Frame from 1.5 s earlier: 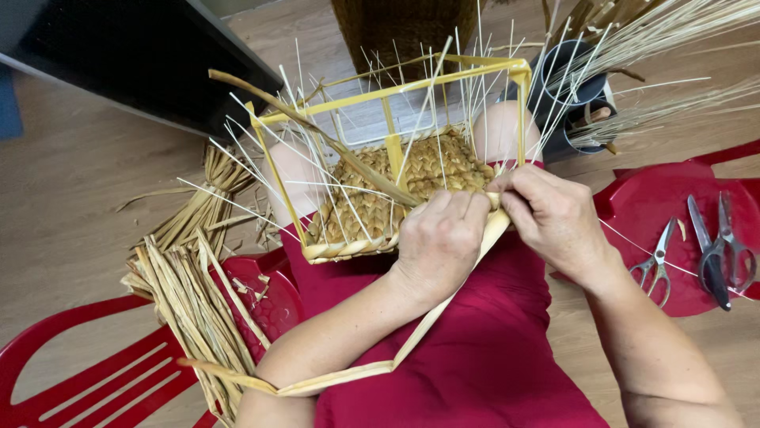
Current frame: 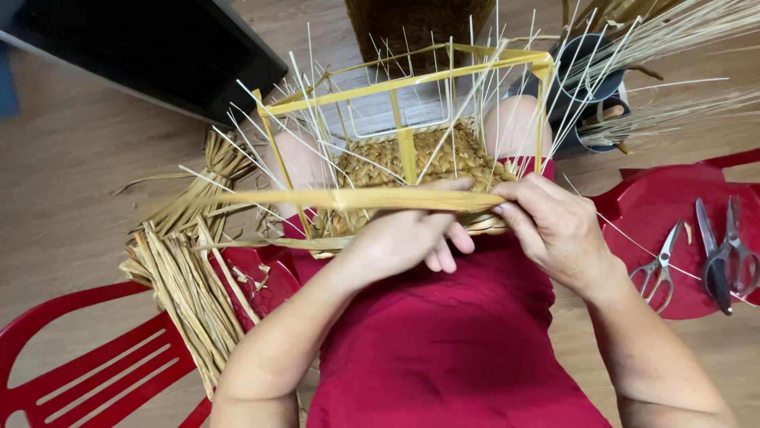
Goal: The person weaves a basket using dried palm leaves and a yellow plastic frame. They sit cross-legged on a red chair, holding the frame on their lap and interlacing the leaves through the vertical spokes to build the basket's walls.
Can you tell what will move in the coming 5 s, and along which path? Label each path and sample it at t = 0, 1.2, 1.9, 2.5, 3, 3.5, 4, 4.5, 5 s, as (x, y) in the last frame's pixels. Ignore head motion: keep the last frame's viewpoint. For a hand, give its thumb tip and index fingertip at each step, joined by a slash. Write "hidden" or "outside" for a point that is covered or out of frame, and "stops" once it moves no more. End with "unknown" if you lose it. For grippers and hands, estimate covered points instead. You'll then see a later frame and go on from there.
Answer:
partly woven basket with yellow frame: (406, 164) (403, 165) (417, 166) (429, 158) (414, 158) (414, 158) (408, 160) (413, 163) (414, 156)
thin white reed: (647, 252) (647, 252) (704, 239) (659, 232) (585, 288) (587, 183) (642, 149) (665, 139) (634, 161)
long dried leaf strip: (356, 199) (442, 235) (429, 234) (414, 237) (392, 241) (392, 241) (389, 241) (385, 241) (375, 245)
left hand: (453, 201)/(469, 176) (445, 248)/(433, 232) (437, 256)/(442, 235) (414, 262)/(410, 241) (568, 241)/(588, 222) (541, 254)/(562, 244) (544, 268)/(529, 255) (507, 227)/(504, 200) (505, 233)/(495, 239)
right hand: (500, 203)/(500, 192) (491, 199)/(492, 193) (633, 167)/(618, 163) (598, 190)/(602, 186) (672, 296)/(676, 286) (571, 207)/(572, 166) (591, 165)/(592, 156) (632, 148)/(625, 148) (562, 185)/(550, 173)

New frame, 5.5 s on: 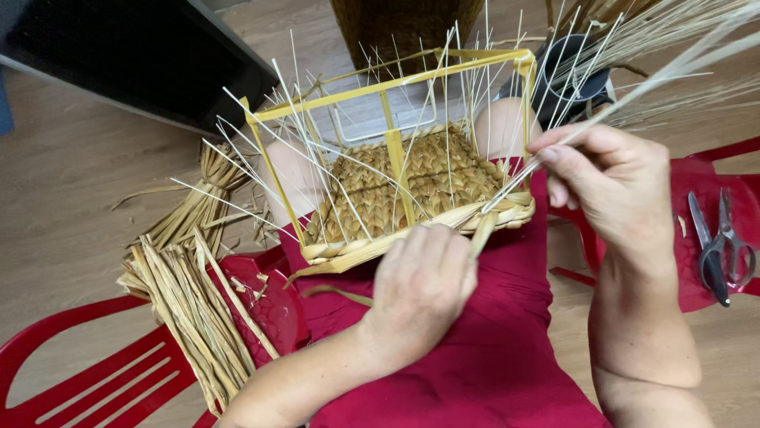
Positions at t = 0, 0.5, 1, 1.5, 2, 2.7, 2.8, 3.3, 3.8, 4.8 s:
partly woven basket with yellow frame: (398, 166) (396, 168) (400, 162) (404, 158) (401, 160) (401, 158) (401, 160) (409, 156) stops
thin white reed: (568, 139) (488, 163) (480, 156) hidden hidden hidden hidden hidden hidden hidden
long dried leaf strip: (368, 252) (347, 264) (420, 220) (390, 195) (341, 265) (331, 253) (418, 234) (370, 154) (323, 205) (424, 274)
left hand: (466, 253)/(455, 257) (443, 248)/(450, 210) (415, 246)/(403, 220) (456, 190)/(459, 186) (422, 251)/(389, 186) (410, 259)/(425, 229) (398, 260)/(415, 238) (442, 214)/(431, 202) (424, 280)/(402, 232) (470, 177)/(447, 147)
right hand: (551, 148)/(540, 140) (490, 179)/(474, 164) (455, 221)/(457, 204) (483, 202)/(479, 189) (461, 221)/(444, 204) (461, 233)/(453, 207) (447, 243)/(439, 213) (472, 208)/(466, 192) (447, 215)/(434, 202) (453, 206)/(457, 192)

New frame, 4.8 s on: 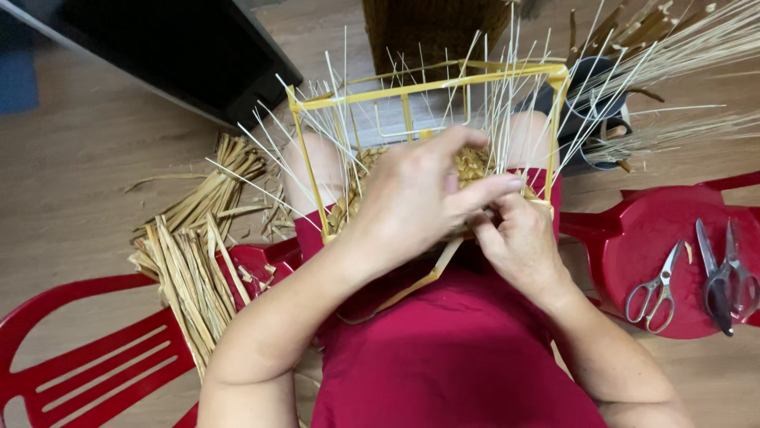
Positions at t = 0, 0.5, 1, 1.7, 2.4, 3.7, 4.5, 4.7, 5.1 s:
partly woven basket with yellow frame: (427, 155) (430, 172) (435, 158) (431, 151) stops
long dried leaf strip: (433, 273) (432, 275) (436, 273) (432, 207) (449, 153) (397, 230) (390, 264) (398, 263) (301, 280)
left hand: (498, 177)/(476, 146) (530, 57)/(513, 67) unknown
right hand: (471, 208)/(476, 193) (464, 207)/(470, 200) (469, 201)/(470, 171) (445, 222)/(445, 202) (444, 209)/(442, 196) (430, 235)/(419, 207) (444, 202)/(437, 187) (440, 199)/(432, 190) (432, 214)/(419, 201)

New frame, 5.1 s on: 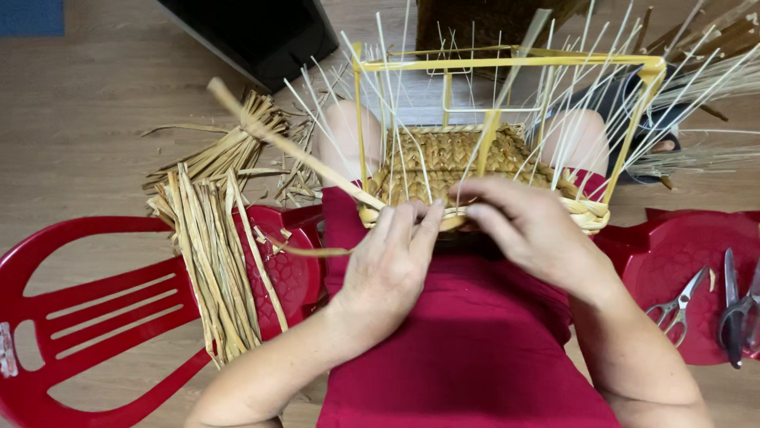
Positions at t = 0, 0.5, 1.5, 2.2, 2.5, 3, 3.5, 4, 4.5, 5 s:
long dried leaf strip: (332, 252) (401, 179) (372, 234) (340, 233) (343, 228) (332, 221) hidden hidden hidden hidden
thick dried leaf strip: hidden hidden hidden (225, 226) (223, 178) (243, 261) (314, 259) (312, 233) stops
left hand: (424, 239)/(438, 198) (427, 218)/(404, 212) (357, 242)/(342, 237) (257, 211)/(244, 210) (235, 198)/(230, 197) (350, 269)/(357, 234) (422, 234)/(428, 218) (431, 226)/(436, 206) (435, 220)/(423, 211) (415, 235)/(414, 225)
right hand: (473, 207)/(462, 191) (446, 200)/(446, 187) (448, 203)/(451, 194) (497, 209)/(486, 194) (513, 203)/(502, 186) (458, 268)/(460, 236) (466, 206)/(464, 176) (485, 242)/(487, 233) (454, 231)/(459, 224) (460, 187)/(465, 185)

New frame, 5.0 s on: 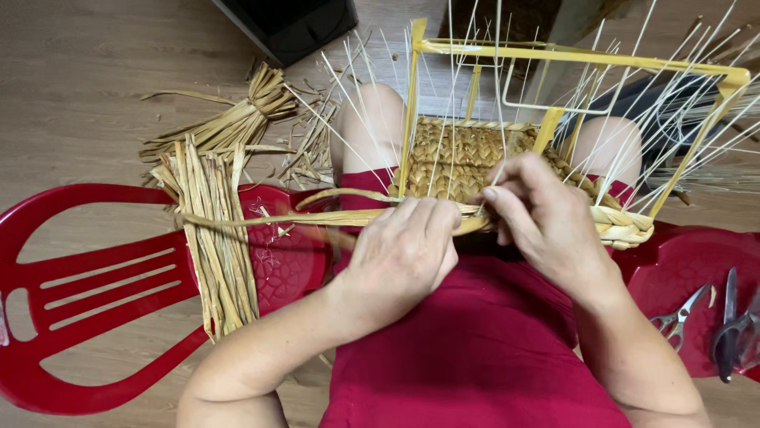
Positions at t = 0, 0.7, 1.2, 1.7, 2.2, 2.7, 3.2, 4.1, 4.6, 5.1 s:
thick dried leaf strip: (338, 218) (301, 249) (396, 243) (312, 271) (292, 103) (357, 95) (269, 220) (269, 248) (348, 244) (351, 254)
left hand: (444, 234)/(445, 224) (458, 187)/(461, 178) (407, 212)/(400, 184) (411, 231)/(419, 212) (422, 209)/(406, 198) (409, 179)/(429, 188) (391, 212)/(362, 199) (387, 183)/(388, 170) (399, 181)/(418, 162) (323, 216)/(331, 218)
right hand: (494, 188)/(498, 186) (474, 195)/(474, 184) (452, 207)/(448, 191) (475, 188)/(475, 179) (429, 196)/(436, 184) (445, 188)/(438, 175) (436, 186)/(437, 179) (422, 193)/(440, 162) (410, 199)/(411, 193) (431, 196)/(416, 160)

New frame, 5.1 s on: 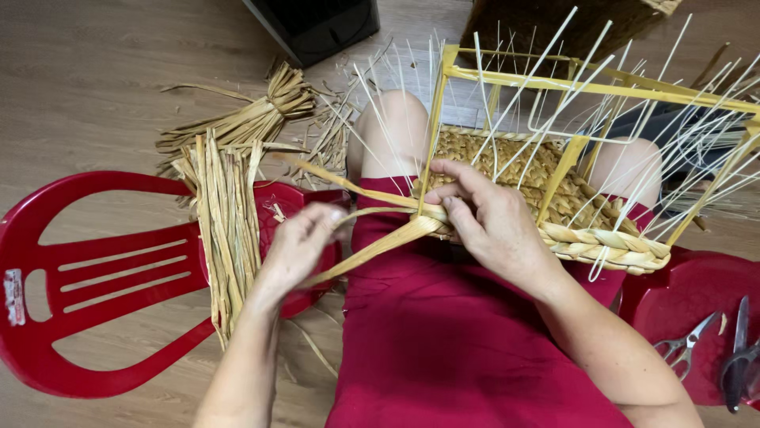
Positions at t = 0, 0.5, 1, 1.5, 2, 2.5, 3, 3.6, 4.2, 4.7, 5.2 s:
partly woven basket with yellow frame: (568, 166) (571, 166) (568, 167) (598, 157) (522, 116) (490, 149) (485, 140) (500, 133) (494, 135) (485, 136) (507, 135)
thick dried leaf strip: (368, 252) (367, 251) (397, 214) (413, 184) (526, 191) (483, 223) (489, 186) (458, 147) (445, 200) (443, 223) (591, 194)
left hand: (341, 213)/(348, 216) (337, 225)/(335, 202) (416, 230)/(408, 201) (404, 196)/(419, 174) (319, 103)/(328, 89) (355, 158)/(350, 136) (393, 143)/(387, 117) (656, 191)/(654, 176) (565, 206)/(562, 202) (599, 229)/(601, 209) (603, 192)/(594, 180)
right hand: (452, 200)/(439, 164) (451, 202)/(436, 159) (450, 203)/(435, 163) (457, 190)/(466, 156) (729, 195)/(733, 163) (621, 208)/(624, 183) (611, 195)/(619, 182) (621, 204)/(619, 193) (607, 210)/(603, 199) (604, 196)/(600, 190) (592, 208)/(601, 190)

